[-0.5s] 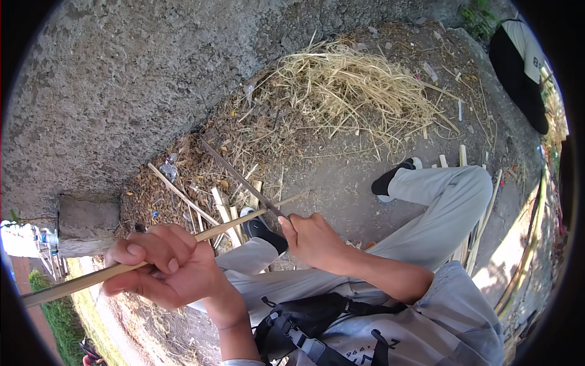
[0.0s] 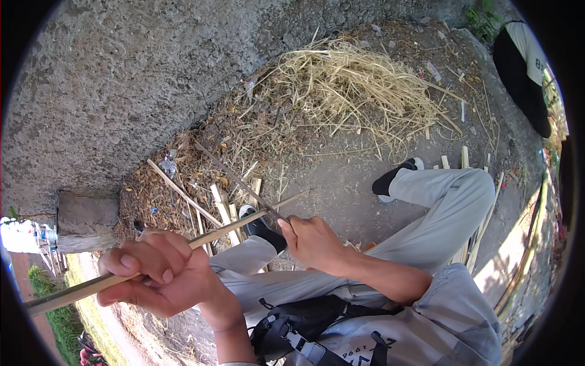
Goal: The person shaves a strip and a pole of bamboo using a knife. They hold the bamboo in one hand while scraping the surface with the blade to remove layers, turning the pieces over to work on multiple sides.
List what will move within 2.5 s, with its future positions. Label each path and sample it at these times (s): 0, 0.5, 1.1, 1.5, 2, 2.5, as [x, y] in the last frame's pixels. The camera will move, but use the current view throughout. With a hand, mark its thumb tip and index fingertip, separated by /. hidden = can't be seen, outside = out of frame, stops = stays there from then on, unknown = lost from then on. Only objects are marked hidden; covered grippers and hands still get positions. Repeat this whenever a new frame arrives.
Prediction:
long-bladed knife: [250, 190] [261, 184] [288, 193] [297, 195] [302, 198] [307, 195]
left hand: [102, 303]/[130, 269] [96, 293]/[117, 256] [97, 303]/[121, 270] [103, 300]/[128, 269] [100, 295]/[120, 263] [97, 286]/[120, 255]
right hand: [282, 225]/[296, 236] [283, 213]/[294, 224] [298, 211]/[306, 219] [304, 206]/[310, 214] [306, 210]/[313, 216] [315, 209]/[321, 214]

